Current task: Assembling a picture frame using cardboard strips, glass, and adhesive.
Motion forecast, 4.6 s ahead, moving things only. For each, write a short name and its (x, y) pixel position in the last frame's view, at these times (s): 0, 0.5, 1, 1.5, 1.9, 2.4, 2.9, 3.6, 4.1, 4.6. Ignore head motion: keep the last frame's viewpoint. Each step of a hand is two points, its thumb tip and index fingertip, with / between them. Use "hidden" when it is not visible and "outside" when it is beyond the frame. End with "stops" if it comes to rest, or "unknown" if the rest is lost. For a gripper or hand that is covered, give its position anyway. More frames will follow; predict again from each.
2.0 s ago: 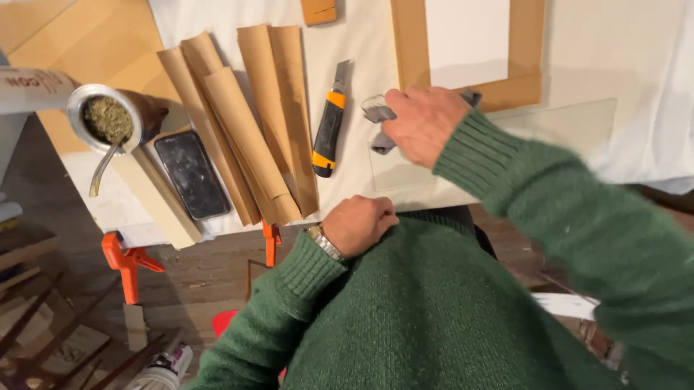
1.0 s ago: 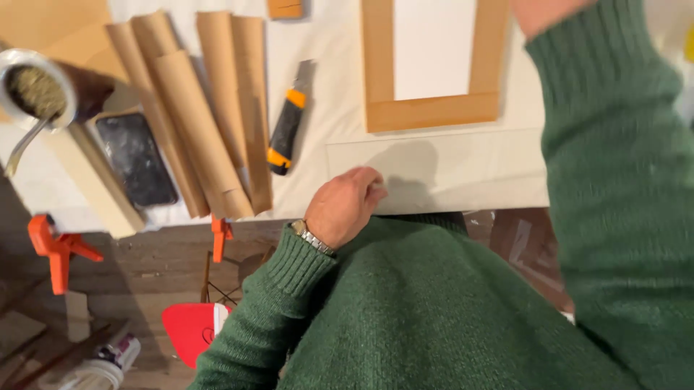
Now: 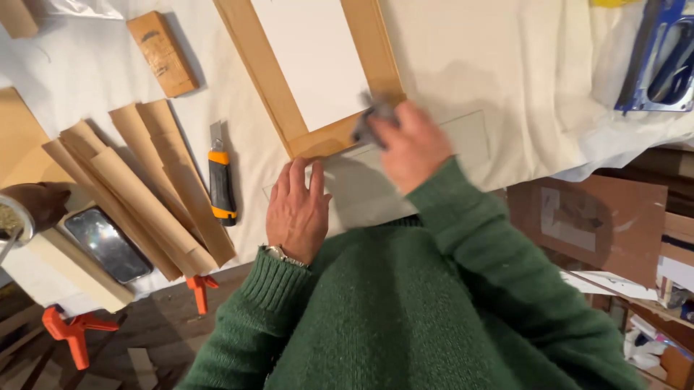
gray cloth rag: (375, 119) (419, 97) (362, 134) (554, 93) (610, 102) stops
picture frame with brown taped borders: (311, 56) (311, 56) (311, 56) (311, 56) (311, 56) (361, 50) (345, 79) (342, 97) outside hidden
left hand: (329, 194)/(319, 157) (297, 146)/(288, 130) (271, 86)/(269, 94) (253, 93)/(262, 100) (260, 108)/(251, 79) (232, 116)/(262, 92) (233, 123)/(260, 106) (248, 106)/(268, 92) outside unknown
right hand: (406, 131)/(390, 106) (421, 121)/(413, 95) (383, 153)/(374, 134) (552, 88)/(591, 58) (444, 60)/(440, 17) (453, 19)/(424, 1) (398, 34)/(394, 10) (399, 83)/(385, 41) outside outside

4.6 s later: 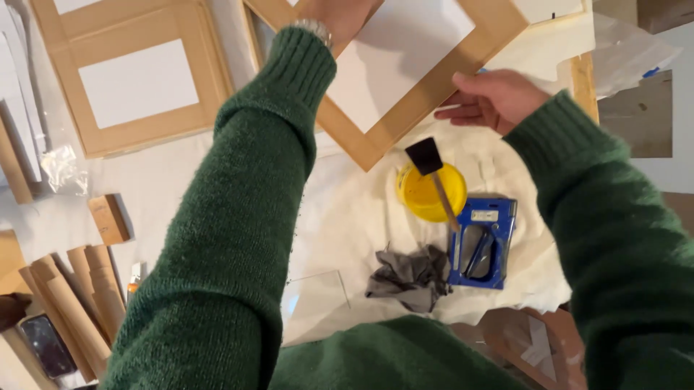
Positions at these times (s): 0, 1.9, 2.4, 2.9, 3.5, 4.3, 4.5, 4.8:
light wooden frame with white backing and black tabs: (553, 11) (539, 12) (415, 68) (266, 135) (267, 216) (253, 225) stops
brown paper tape strip: (83, 338) (83, 338) (83, 338) (83, 338) (83, 338) (83, 338) (83, 338) (91, 357)

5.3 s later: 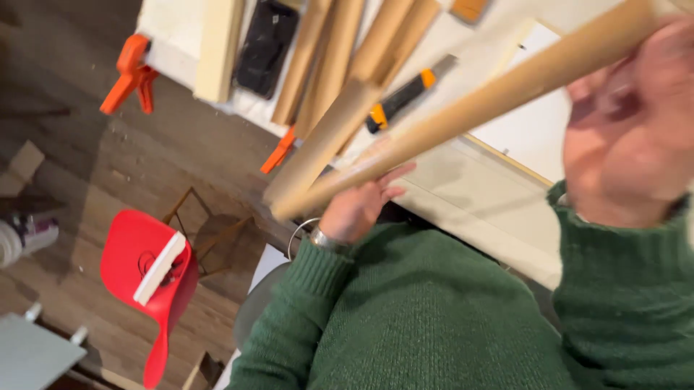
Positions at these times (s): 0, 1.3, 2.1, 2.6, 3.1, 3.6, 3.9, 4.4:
brown paper tape strip: (472, 108) (498, 186) (502, 176) (502, 176) (502, 176) (497, 183) stops
black foam brush with wooden handle: hidden hidden outside outside outside (512, 190) (630, 264) (553, 220)
left hand: (378, 184)/(395, 145) (438, 146)/(439, 131) (439, 151)/(427, 164) (431, 168)/(422, 183) (430, 185)/(440, 173) (417, 183)/(426, 175) (412, 180)/(422, 172) (411, 180)/(423, 172)
right hand: (638, 88)/(614, 80) (588, 236)/(587, 243) outside outside outside (485, 193)/(502, 193) (590, 253)/(604, 257) (530, 233)/(536, 225)

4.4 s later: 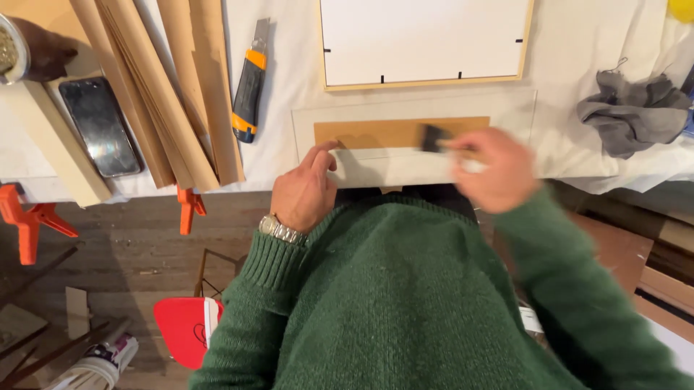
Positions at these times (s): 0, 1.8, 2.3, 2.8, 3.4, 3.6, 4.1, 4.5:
brown paper tape strip: (401, 133) (398, 131) (433, 122) stops
black foam brush with wooden handle: (450, 144) (475, 142) (626, 62) outside (498, 97) (430, 95) (454, 105) (355, 117)
left hand: (325, 177)/(328, 164) (326, 165)/(331, 161) (378, 206)/(372, 195) (385, 227)/(372, 220) (398, 246)/(391, 246) (403, 244)/(397, 243) (400, 238)/(396, 239) (399, 236)/(394, 236)
right hand: (459, 155)/(459, 146) (487, 154)/(488, 146) outside outside (489, 101)/(503, 84) (424, 99)/(436, 83) (435, 106)/(452, 88) (350, 129)/(358, 110)

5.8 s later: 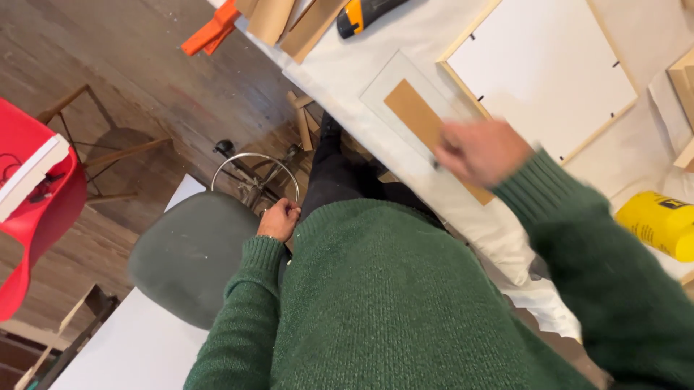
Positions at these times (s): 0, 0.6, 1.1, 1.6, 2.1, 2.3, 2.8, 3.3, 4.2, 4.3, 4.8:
brown paper tape strip: (432, 134) (432, 134) (432, 134) (432, 134) (432, 134) (432, 134) (432, 134) (432, 134) (458, 160) (456, 157) (449, 157)
black foam brush with wooden handle: (445, 152) (538, 210) (413, 92) (664, 296) outside outside stops
left hand: (298, 208)/(294, 207) (293, 208)/(290, 207) (284, 200)/(281, 201) (300, 169)/(293, 166) (294, 163)/(290, 160) (285, 162)/(279, 155) (283, 151)/(278, 150) (261, 146)/(255, 147) (283, 166)/(278, 165) (286, 169)/(281, 166) (345, 157)/(344, 149)
right hand: (438, 147)/(452, 149) (527, 208)/(542, 202) (403, 92)/(418, 91) (681, 329)/(676, 319) outside (623, 250)/(624, 251) (504, 223)/(498, 217) (490, 227)/(497, 221) (492, 212)/(494, 210) (491, 210)/(492, 210) (477, 217)/(477, 203)

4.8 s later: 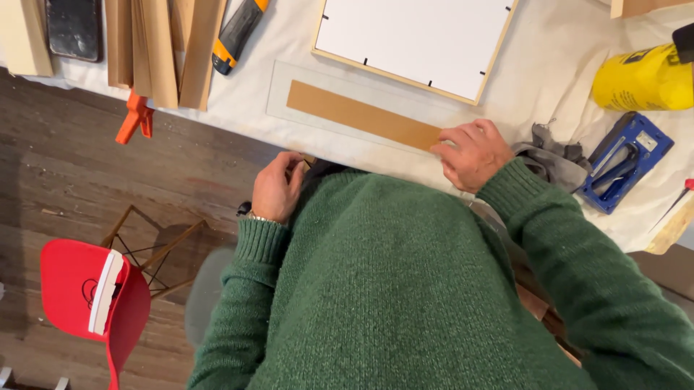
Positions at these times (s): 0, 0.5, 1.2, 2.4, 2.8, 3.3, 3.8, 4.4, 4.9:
brown paper tape strip: (367, 117) (366, 118) (364, 116) (362, 111) (360, 113) (394, 75) (399, 73) (408, 85) (408, 87)
left hand: (300, 165)/(297, 159) (314, 158)/(309, 152) (316, 160)/(313, 153) (320, 162)/(316, 153) (323, 156)/(320, 147) (345, 124)/(336, 96) (325, 44)/(316, 39) (334, 44)/(319, 15) (364, 129)/(354, 67)
right hand: (447, 160)/(439, 147) (445, 157)/(436, 147) (443, 157)/(439, 150) (441, 149)/(435, 144) (438, 136)/(438, 134) (452, 52)/(453, 44) (488, 78)/(495, 71) (481, 103)/(494, 97) (483, 103)/(495, 96)

